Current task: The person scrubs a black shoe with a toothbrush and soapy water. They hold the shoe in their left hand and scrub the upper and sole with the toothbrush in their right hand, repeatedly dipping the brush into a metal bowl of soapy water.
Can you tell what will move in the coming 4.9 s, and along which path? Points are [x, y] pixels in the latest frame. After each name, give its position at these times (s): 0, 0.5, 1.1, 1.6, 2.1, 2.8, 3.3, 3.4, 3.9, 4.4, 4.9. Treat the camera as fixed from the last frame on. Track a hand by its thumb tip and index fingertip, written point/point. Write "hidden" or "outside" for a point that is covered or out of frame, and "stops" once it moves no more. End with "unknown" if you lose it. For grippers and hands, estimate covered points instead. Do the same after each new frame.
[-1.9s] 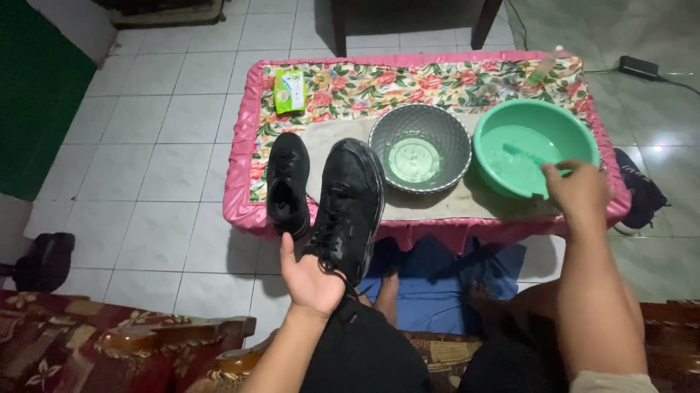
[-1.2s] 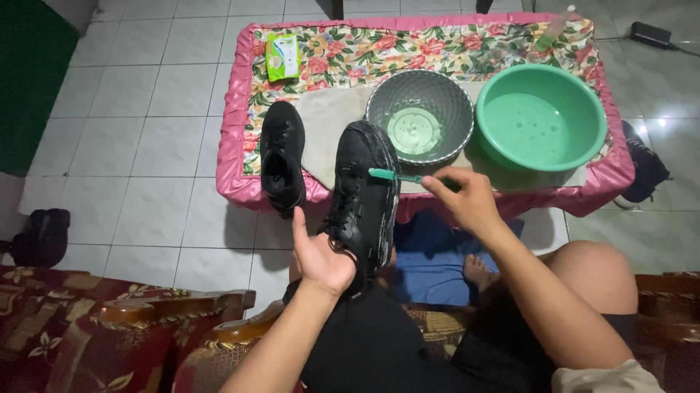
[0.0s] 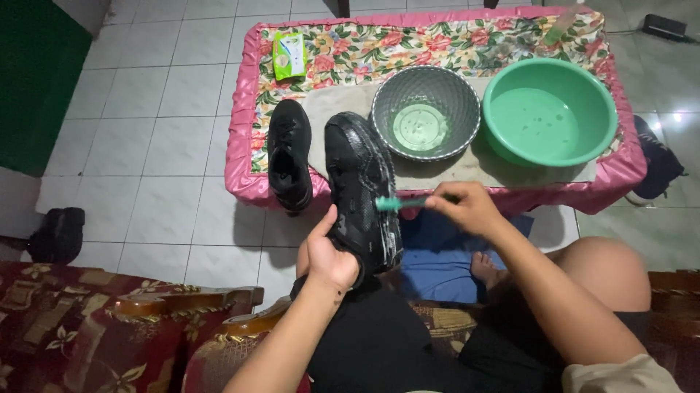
black lace-up sneaker: [362, 191] [356, 193] [373, 198] [364, 195] [368, 199] [385, 195] [401, 195] [395, 200] [397, 229] [383, 366] outside
green toothbrush: [407, 203] [389, 223] [404, 187] [399, 207] [434, 127] [450, 152] [432, 233] [428, 224] [435, 251] [419, 373] outside
left hand: [334, 203]/[353, 199] [315, 192]/[348, 186] [317, 199]/[363, 191] [305, 201]/[355, 187] [314, 198]/[363, 187] [336, 185]/[373, 183] [366, 198]/[389, 191] [360, 200]/[383, 194] [365, 241]/[389, 221] outside/[358, 346] outside
right hand: [426, 201]/[432, 206] [409, 221]/[418, 229] [432, 194]/[439, 205] [422, 210]/[421, 212] [454, 151]/[444, 129] [479, 173]/[473, 164] [449, 277]/[446, 246] [444, 266]/[441, 231] [447, 293]/[443, 252] outside/[421, 369] outside

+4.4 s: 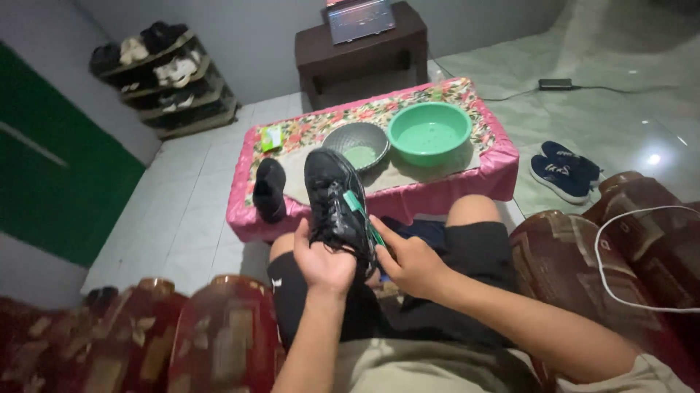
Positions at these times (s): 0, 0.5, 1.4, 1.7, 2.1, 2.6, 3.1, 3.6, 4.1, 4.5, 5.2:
black lace-up sneaker: [338, 207] [357, 248] [356, 262] [361, 264] [352, 263] [356, 268] [360, 264] [347, 261] [346, 264] [357, 269] [344, 268]
green toothbrush: [366, 221] [395, 261] [392, 298] [395, 274] [401, 281] [391, 278] [384, 281] [371, 292] [390, 295] [396, 291] [396, 304]
left hand: [304, 216]/[324, 201] [316, 256]/[337, 241] [316, 281]/[342, 257] [323, 285]/[347, 254] [319, 286]/[345, 254] [316, 289]/[345, 257] [322, 285]/[348, 258] [302, 277]/[330, 254] [290, 283]/[322, 256] [300, 284]/[335, 259] [284, 293]/[324, 261]
right hand: [382, 250]/[368, 219] [425, 302]/[403, 258] [424, 351]/[398, 295] [427, 316]/[404, 269] [426, 324]/[404, 271] [427, 325]/[399, 271] [419, 324]/[393, 275] [411, 327]/[379, 289] [428, 334]/[396, 295] [431, 331]/[404, 287] [415, 356]/[400, 290]

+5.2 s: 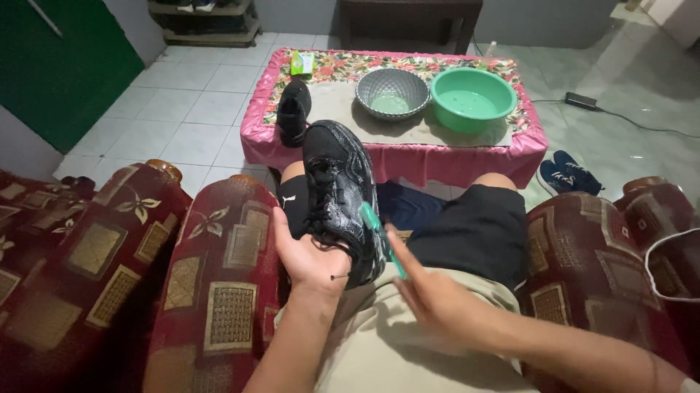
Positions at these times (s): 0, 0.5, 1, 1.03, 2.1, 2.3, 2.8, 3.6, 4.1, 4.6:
black lace-up sneaker: [341, 196] [332, 187] [338, 188] [339, 188] [343, 187] [361, 195] [360, 197] [335, 180] [340, 183] [351, 182]
left hand: [279, 207]/[320, 190] [267, 208]/[304, 178] [271, 207]/[310, 178] [271, 208]/[314, 179] [275, 205]/[329, 184] [293, 206]/[347, 191] [293, 206]/[351, 190] [260, 196]/[313, 179] [272, 195]/[321, 182] [288, 203]/[343, 180]
right hand: [396, 289]/[391, 227] [393, 290]/[387, 229] [411, 306]/[392, 241] [409, 293]/[392, 232] [414, 293]/[387, 244] [412, 282]/[388, 234] [421, 285]/[388, 236] [432, 252]/[398, 222] [437, 257]/[402, 230] [429, 273]/[402, 235]

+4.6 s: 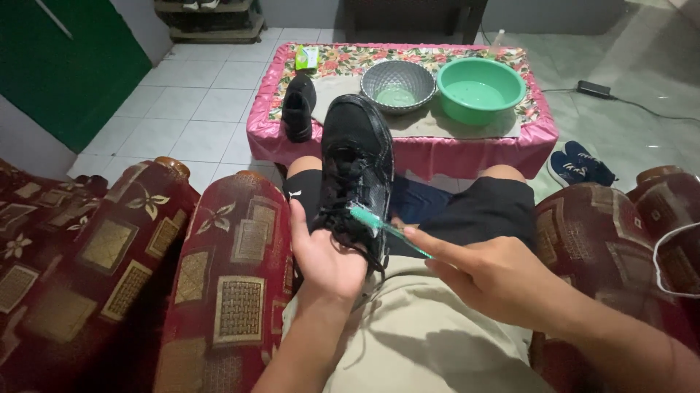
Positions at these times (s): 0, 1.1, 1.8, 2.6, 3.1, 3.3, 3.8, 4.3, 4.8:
black lace-up sneaker: [357, 178] [365, 187] [371, 192] [370, 188] [384, 196] [379, 192] [388, 192] [402, 204] [409, 202]
green toothbrush: [392, 231] [402, 213] [412, 219] [420, 231] [409, 275] [428, 252] [436, 249] [431, 263] [426, 271]
left hand: [294, 200]/[349, 176] [285, 203]/[339, 190] [300, 200]/[352, 188] [303, 197]/[348, 184] [323, 199]/[363, 187] [318, 196]/[360, 187] [329, 200]/[379, 188] [350, 206]/[390, 195] [348, 199]/[395, 194]
right hand: [436, 268]/[408, 230] [440, 217]/[426, 202] [431, 219]/[435, 219] [434, 224]/[439, 219] [421, 265]/[428, 243] [434, 254]/[441, 233] [462, 245]/[468, 215] [450, 258]/[462, 228] [435, 271]/[449, 244]

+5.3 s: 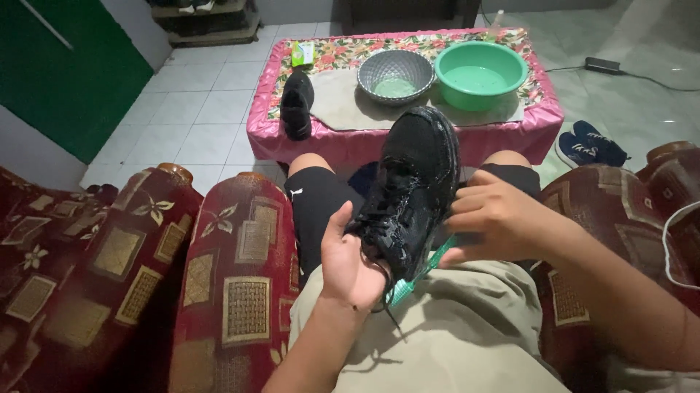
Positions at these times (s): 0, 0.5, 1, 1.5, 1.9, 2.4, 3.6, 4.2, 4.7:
black lace-up sneaker: [409, 200] [403, 179] [359, 199] [357, 198] [355, 199] [366, 198] [361, 92] [344, 82] [339, 88]
green toothbrush: [427, 267] [443, 230] [448, 152] [444, 157] [423, 184] [414, 198] [414, 57] [406, 85] [413, 71]
left hand: [351, 203]/[392, 190] [355, 216]/[379, 199] [425, 251]/[391, 205] [434, 240]/[400, 217] [433, 240]/[402, 225] [424, 252]/[405, 243] [371, 118]/[360, 133] [349, 95]/[348, 106] [345, 97]/[346, 108]
right hand: [442, 268]/[458, 237] [469, 233]/[473, 204] [491, 175]/[487, 158] [490, 173]/[484, 156] [462, 192]/[457, 176] [453, 204]/[453, 186] [421, 86]/[427, 65] [422, 90]/[419, 85] [427, 74]/[428, 81]

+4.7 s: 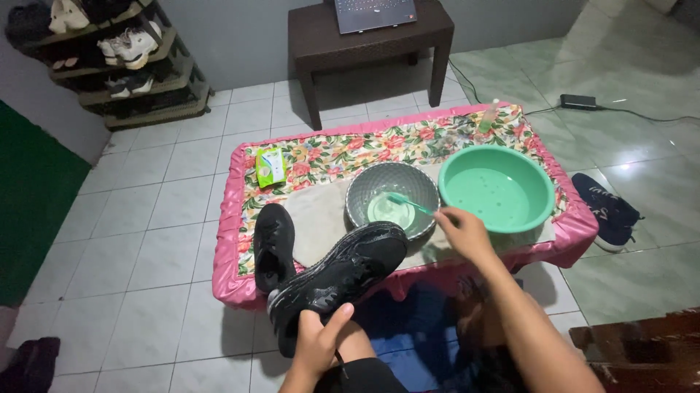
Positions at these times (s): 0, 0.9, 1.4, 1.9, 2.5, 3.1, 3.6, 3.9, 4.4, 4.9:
black lace-up sneaker: [335, 278] [340, 286] [346, 290] [342, 283] [344, 281] [349, 281] [353, 274] stops
green toothbrush: [416, 205] [397, 264] [397, 267] [413, 254] [398, 261] [405, 254] [406, 256] [398, 268] [397, 263] [402, 245]
left hand: [348, 303]/[348, 299] [372, 322]/[355, 345] [370, 317]/[354, 336] [349, 305]/[319, 328] [337, 297]/[307, 322] [331, 279]/[332, 295] [316, 284]/[339, 275] [302, 279]/[334, 261] [293, 282]/[333, 262] [300, 289]/[342, 263]
right hand: [436, 214]/[435, 213] [419, 265]/[430, 267] [415, 271]/[427, 270] [433, 258]/[440, 262] [415, 268]/[425, 270] [420, 261]/[428, 266] [421, 263]/[429, 270] [415, 274]/[425, 280] [415, 273]/[424, 284] [417, 260]/[422, 269]

